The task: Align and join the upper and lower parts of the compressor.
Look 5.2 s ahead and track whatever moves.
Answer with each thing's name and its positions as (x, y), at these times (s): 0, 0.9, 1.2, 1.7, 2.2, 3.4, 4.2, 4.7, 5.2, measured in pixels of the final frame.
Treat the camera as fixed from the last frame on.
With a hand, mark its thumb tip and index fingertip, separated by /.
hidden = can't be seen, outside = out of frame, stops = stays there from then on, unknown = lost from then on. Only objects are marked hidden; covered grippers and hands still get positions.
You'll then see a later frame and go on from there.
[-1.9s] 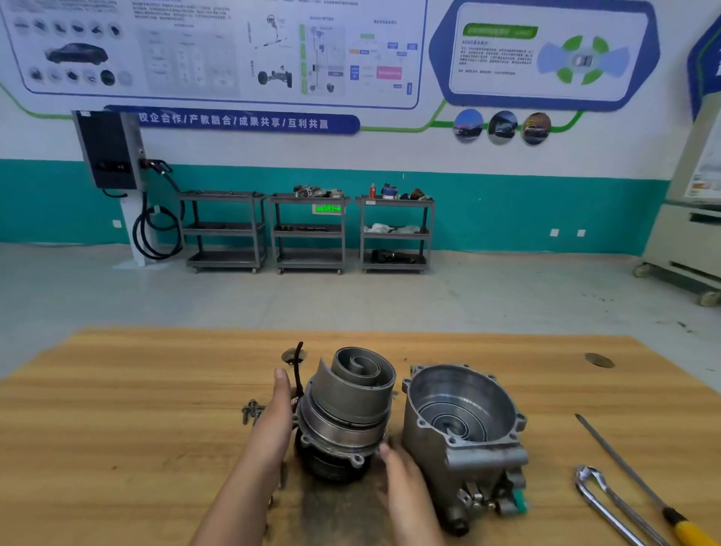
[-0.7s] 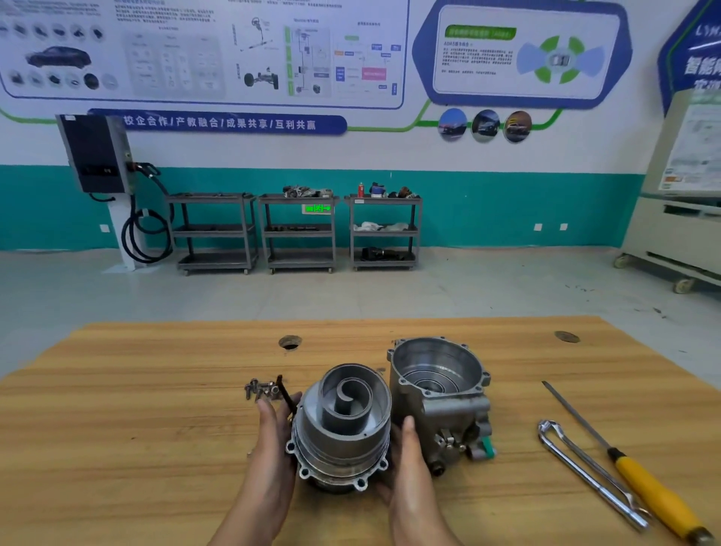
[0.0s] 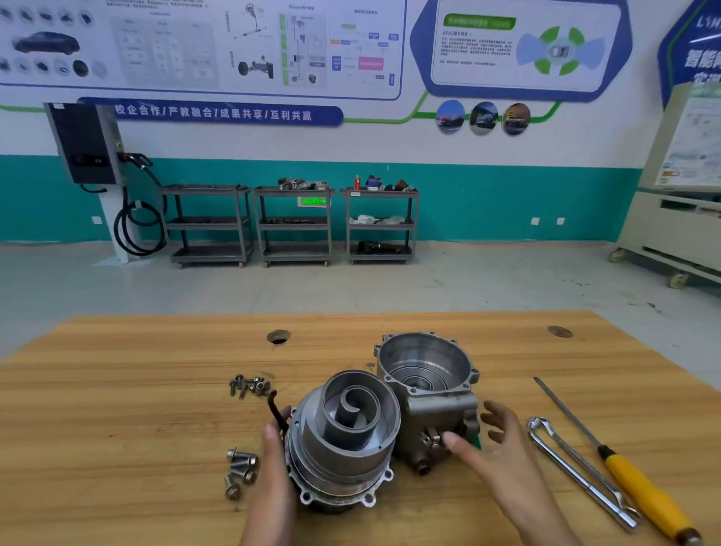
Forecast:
lower compressor part with spiral scroll: (342, 441) hidden hidden (376, 463) stops
upper compressor housing with green cap: (428, 394) (435, 380) (436, 374) (432, 372) (426, 370) (414, 343) (417, 362) (409, 356) (419, 281)
right hand: (437, 437)/(472, 403) (444, 423)/(458, 367) (452, 415)/(460, 365) (453, 408)/(457, 354) (457, 393)/(457, 344) (464, 329)/(435, 327) (448, 338)/(428, 355) (430, 327)/(419, 346) (437, 302)/(469, 243)

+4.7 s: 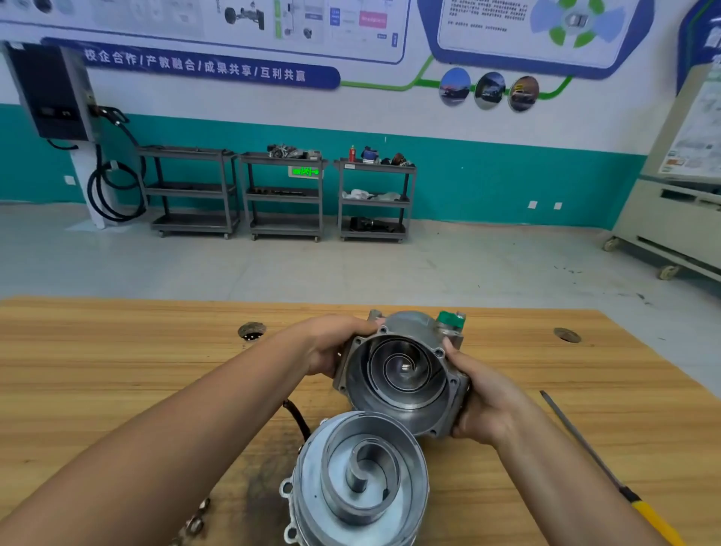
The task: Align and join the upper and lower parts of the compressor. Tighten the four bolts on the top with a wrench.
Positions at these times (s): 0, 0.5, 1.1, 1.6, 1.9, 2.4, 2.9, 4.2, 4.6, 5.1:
upper compressor housing with green cap: (402, 374) (426, 299) (379, 426) (371, 467) (361, 470) (360, 469) (363, 465) (391, 452) (377, 453) (359, 460)
silver flange bolt: (172, 543) (172, 543) (172, 543) (172, 543) (172, 543) (172, 543) (172, 543) (172, 543) (172, 543) outside
left hand: (384, 325)/(381, 344) (406, 301)/(398, 264) (327, 498)/(322, 357) outside/(317, 386) outside/(310, 398) outside/(311, 408) (303, 531)/(313, 408) (325, 533)/(317, 442) (322, 532)/(313, 456) (181, 534)/(174, 501)
right hand: (431, 342)/(415, 361) (455, 342)/(499, 247) (387, 519)/(546, 357) outside/(500, 390) outside/(487, 424) outside/(470, 456) outside/(474, 462) outside/(429, 468) outside/(420, 486) outside/(417, 492)

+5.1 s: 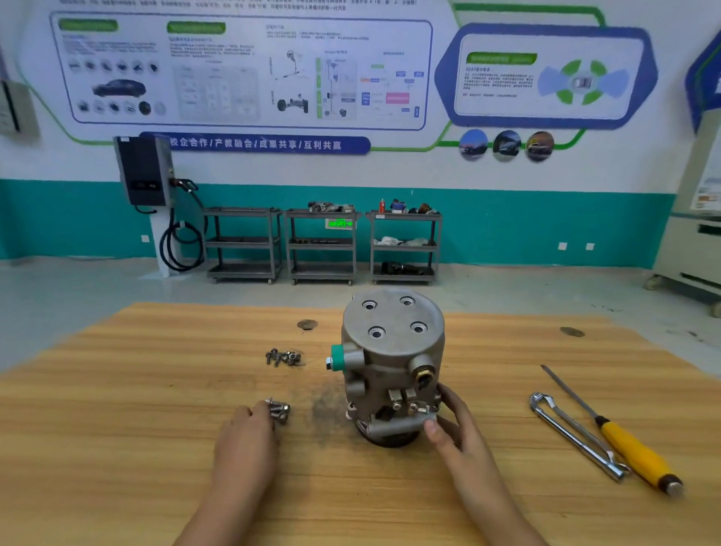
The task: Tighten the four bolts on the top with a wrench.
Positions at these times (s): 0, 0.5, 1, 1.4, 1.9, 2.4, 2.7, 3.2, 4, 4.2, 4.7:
upper compressor housing with green cap: (391, 360) (390, 359) (403, 362) (406, 363) (410, 364) (416, 364) (413, 360) stops
silver flange bolt: (305, 394) (352, 361) (419, 314) (434, 321) (437, 323) (438, 320) (439, 320) (439, 320) (439, 320) (439, 320) (436, 326)
silver double-ended ring wrench: (584, 432) (584, 432) (584, 432) (584, 432) (584, 432) (571, 418) (566, 407) (539, 290) (495, 297) (496, 298) (485, 304)
left hand: (275, 419)/(269, 403) (288, 406)/(285, 403) (407, 307)/(417, 298) (426, 305)/(430, 297) (435, 317)/(436, 296) (436, 321)/(435, 296) (437, 325)/(428, 288) (420, 341)/(394, 309) (390, 326)/(392, 310) (392, 324)/(394, 310) (402, 302)/(396, 278)
right hand: (422, 424)/(430, 383) (426, 422)/(431, 388) (428, 420)/(433, 386) (430, 419)/(434, 386) (436, 418)/(435, 392) (595, 423)/(585, 423) (583, 417)/(575, 415) (538, 277)/(540, 282) (493, 288)/(495, 285) (492, 293)/(496, 286) (479, 295)/(476, 293)

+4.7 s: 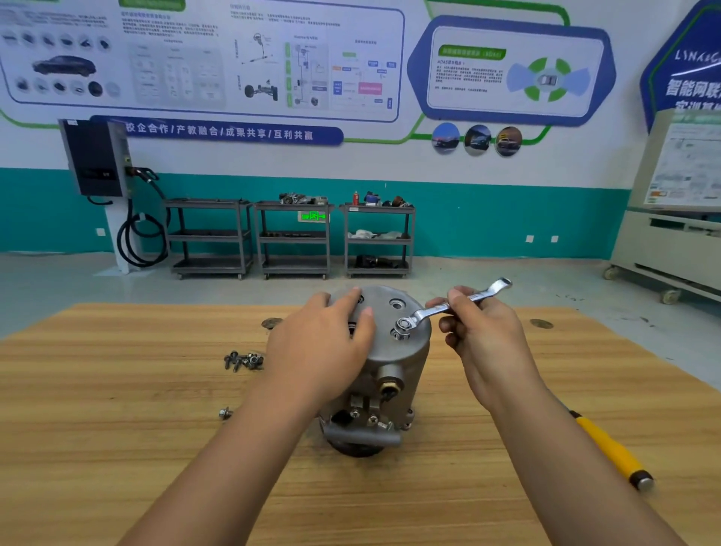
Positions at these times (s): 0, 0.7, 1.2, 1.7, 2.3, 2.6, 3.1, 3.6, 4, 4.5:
upper compressor housing with green cap: (377, 362) (363, 370) (366, 362) (376, 362) (372, 363) (371, 363) (372, 364) (373, 364) (368, 364) (368, 366)
silver flange bolt: (401, 330) hidden hidden (415, 323) (411, 323) (410, 324) (407, 324) stops
silver double-ended ring wrench: (455, 303) (331, 296) (358, 384) (459, 306) (348, 325) (453, 397) (436, 297) (344, 319) (433, 394) (463, 305)
left hand: (365, 302)/(360, 275) (402, 358)/(364, 314) (368, 362)/(359, 299) (380, 357)/(360, 320) (387, 353)/(364, 309) (382, 357)/(358, 313) (379, 360)/(354, 317) (386, 360)/(359, 313) (381, 366)/(354, 321) (377, 367)/(352, 319)
right hand: (449, 292)/(446, 291) (357, 291)/(337, 286) (375, 351)/(368, 337) (442, 287)/(435, 295) (389, 313)/(366, 305) (391, 341)/(388, 338) (423, 288)/(417, 295) (389, 312)/(376, 303) (390, 352)/(389, 315) (432, 288)/(431, 282)

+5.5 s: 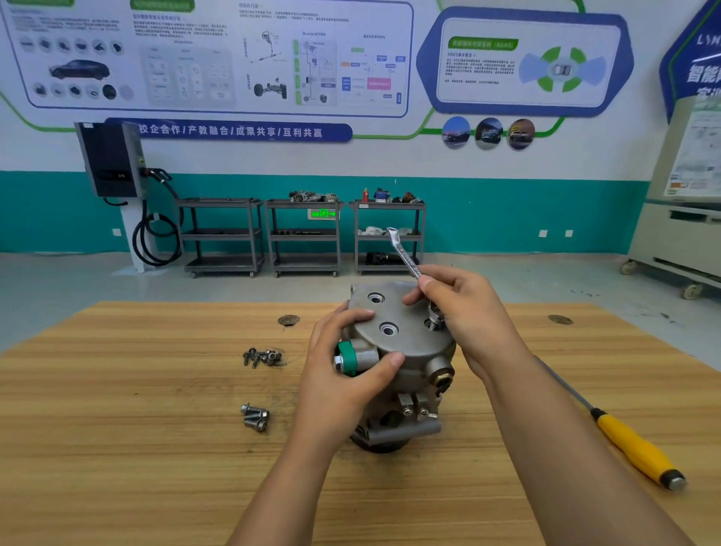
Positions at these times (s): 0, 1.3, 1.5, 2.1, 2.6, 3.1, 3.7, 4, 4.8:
silver double-ended ring wrench: (413, 271) (430, 371) (391, 354) (417, 271) (509, 320) (417, 364) (470, 291) (512, 342) (448, 284)
right hand: (417, 273)/(409, 271) (427, 339)/(418, 307) (412, 326)/(399, 294) (416, 279)/(402, 273) (455, 304)/(468, 305) (426, 332)/(422, 296) (431, 286)/(430, 275) (460, 326)/(450, 311) (428, 287)/(428, 285)

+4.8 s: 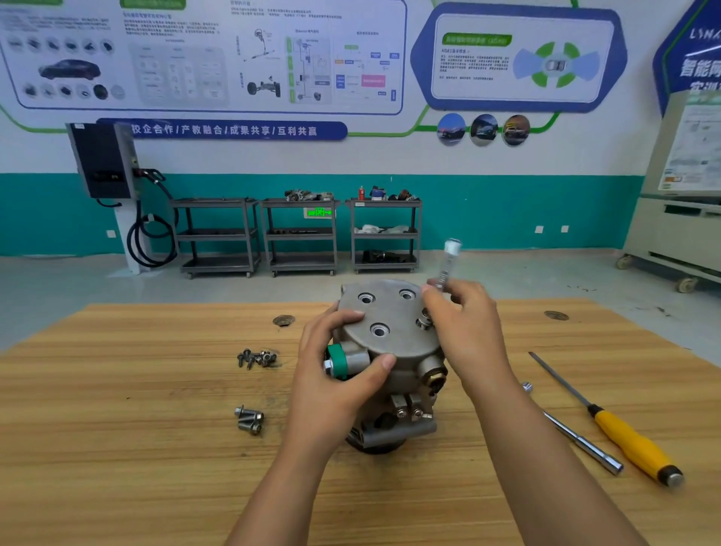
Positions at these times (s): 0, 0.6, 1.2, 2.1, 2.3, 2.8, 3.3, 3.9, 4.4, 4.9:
silver double-ended ring wrench: (442, 281) (459, 377) (394, 275) (369, 345) (369, 289) (506, 345) (355, 328) (506, 349) (363, 335) (497, 319)
right hand: (422, 284)/(421, 282) (433, 349)/(427, 308) (409, 289)/(413, 294) (401, 319)/(408, 320) (389, 291)/(409, 292) (464, 328)/(460, 313) (364, 318)/(385, 316) (477, 324)/(473, 321) (358, 325)/(366, 318) (452, 299)/(454, 291)

